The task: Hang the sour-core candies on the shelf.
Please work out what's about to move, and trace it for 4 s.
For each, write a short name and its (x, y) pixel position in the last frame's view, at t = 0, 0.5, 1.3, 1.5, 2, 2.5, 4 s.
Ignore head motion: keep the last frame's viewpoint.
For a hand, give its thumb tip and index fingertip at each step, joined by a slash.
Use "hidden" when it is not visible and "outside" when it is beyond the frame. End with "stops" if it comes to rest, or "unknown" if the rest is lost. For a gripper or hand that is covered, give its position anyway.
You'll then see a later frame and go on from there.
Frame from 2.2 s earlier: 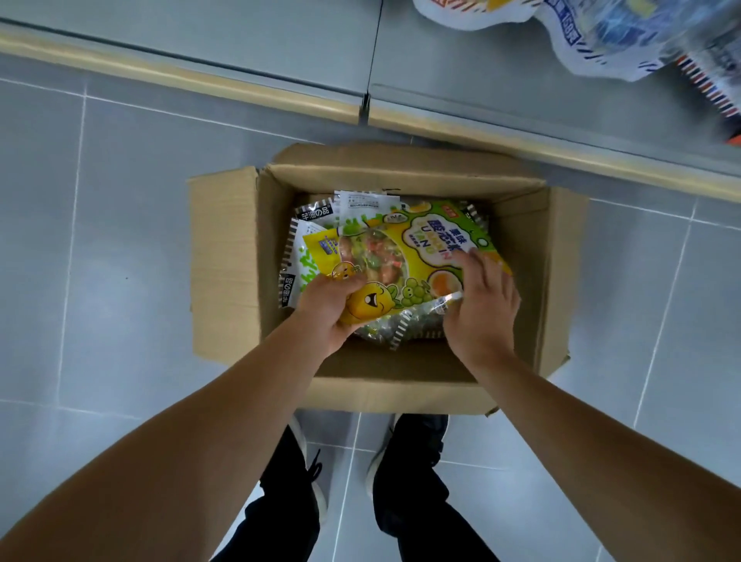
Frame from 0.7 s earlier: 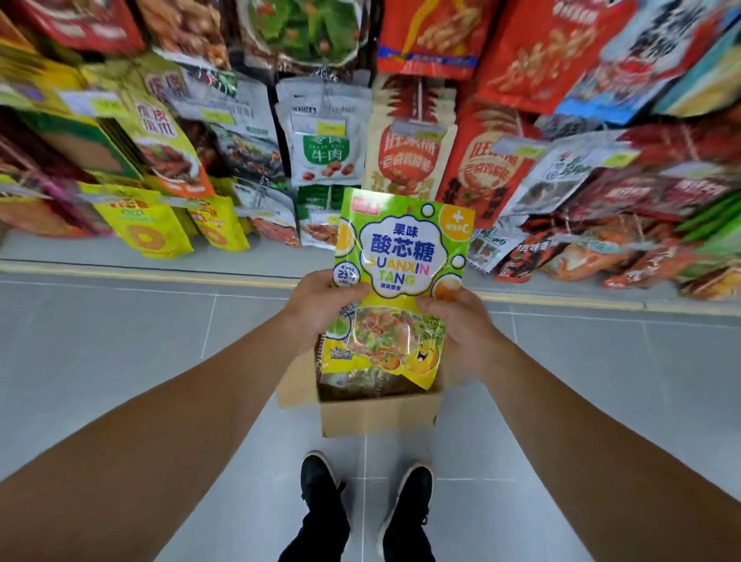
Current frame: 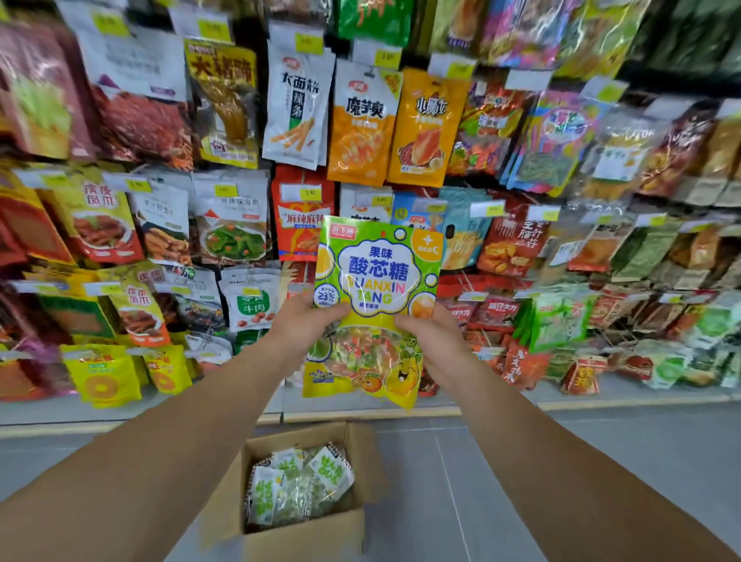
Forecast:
yellow-green sour-core candy bag: (372, 308) (511, 204) (552, 54) (583, 35) (627, 9) outside outside
left hand: (354, 304)/(354, 301) (456, 204)/(455, 204) (520, 64)/(516, 62) (546, 41)/(543, 44) (591, 6)/(584, 13) outside outside
right hand: (386, 316)/(389, 299) (492, 218)/(495, 204) (546, 88)/(555, 90) (574, 64)/(580, 56) outside outside outside

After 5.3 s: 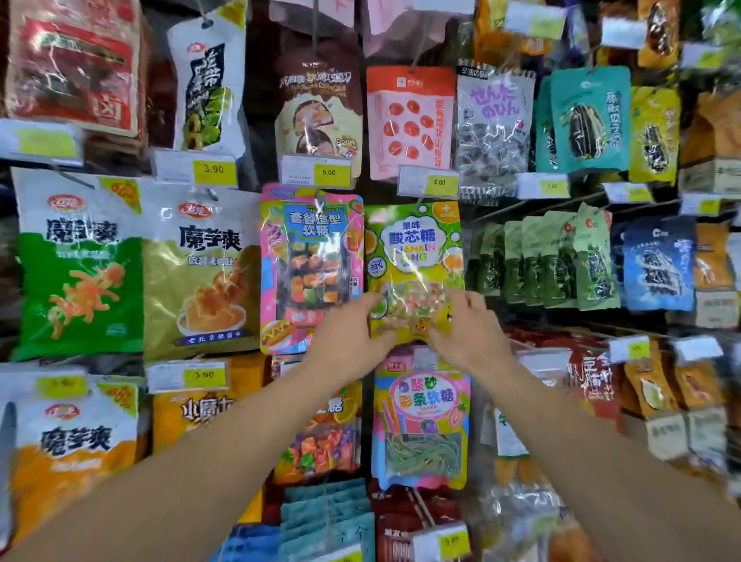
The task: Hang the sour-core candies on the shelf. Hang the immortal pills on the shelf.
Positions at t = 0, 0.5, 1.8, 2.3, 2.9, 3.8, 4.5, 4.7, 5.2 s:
left hand: (401, 334)/(380, 296) outside/(246, 532) unknown
right hand: (427, 328)/(445, 291) outside/(323, 559) unknown

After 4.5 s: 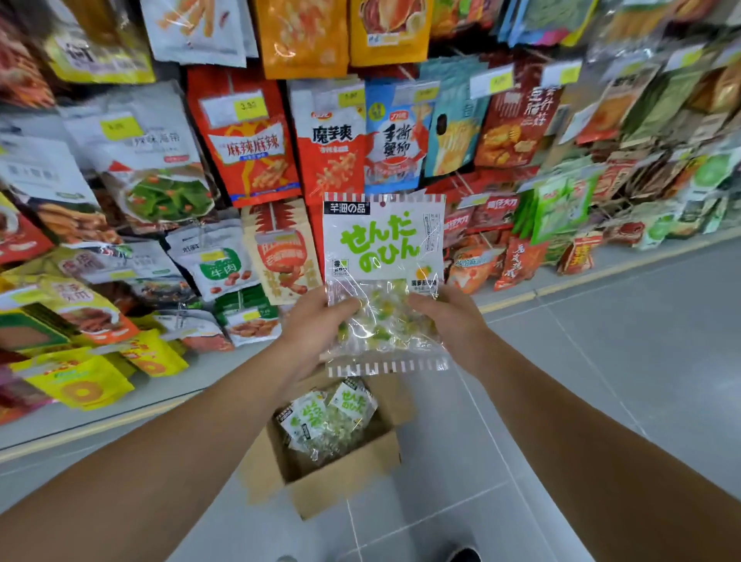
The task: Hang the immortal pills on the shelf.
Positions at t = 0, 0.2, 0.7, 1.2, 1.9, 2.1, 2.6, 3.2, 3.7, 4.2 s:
white and clear candy bag with green lettering: (384, 284) (503, 258) outside outside outside outside outside outside outside outside
left hand: (362, 298)/(356, 304) (452, 274)/(450, 279) (684, 168)/(670, 180) outside outside outside outside outside outside outside
right hand: (402, 299)/(406, 308) (505, 273)/(500, 282) outside/(733, 172) outside outside outside outside outside outside outside

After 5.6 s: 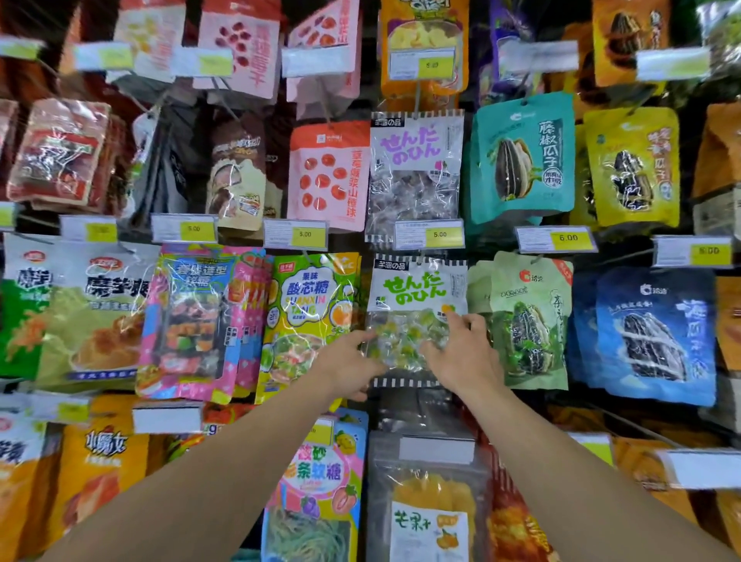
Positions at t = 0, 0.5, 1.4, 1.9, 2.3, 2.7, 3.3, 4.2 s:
white and clear candy bag with green lettering: (415, 321) (380, 319) (337, 336) stops
left hand: (384, 367)/(374, 333) (356, 405)/(355, 384) outside outside unknown
right hand: (425, 337)/(450, 310) (400, 376)/(431, 340) outside outside unknown

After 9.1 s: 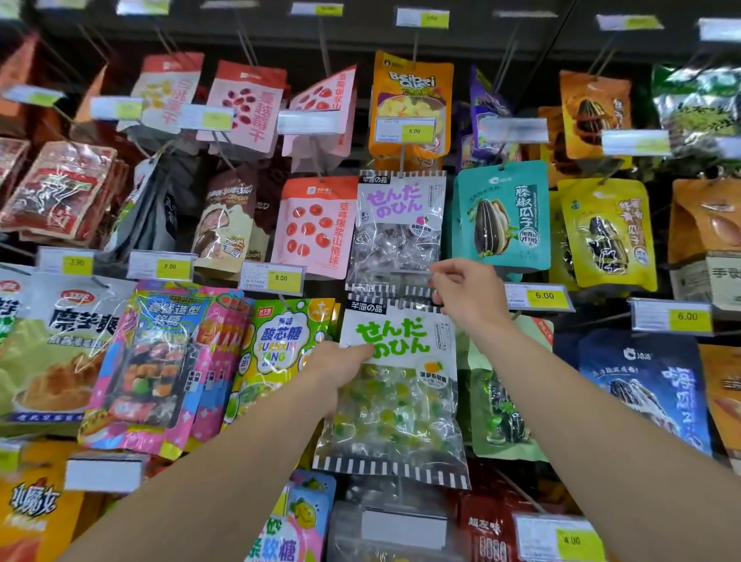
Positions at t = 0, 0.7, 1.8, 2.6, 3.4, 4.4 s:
left hand: (382, 342)/(362, 356) (360, 390)/(343, 362) (292, 474)/(299, 418) unknown
right hand: (437, 274)/(427, 267) (407, 421)/(433, 378) (364, 459)/(393, 412) unknown

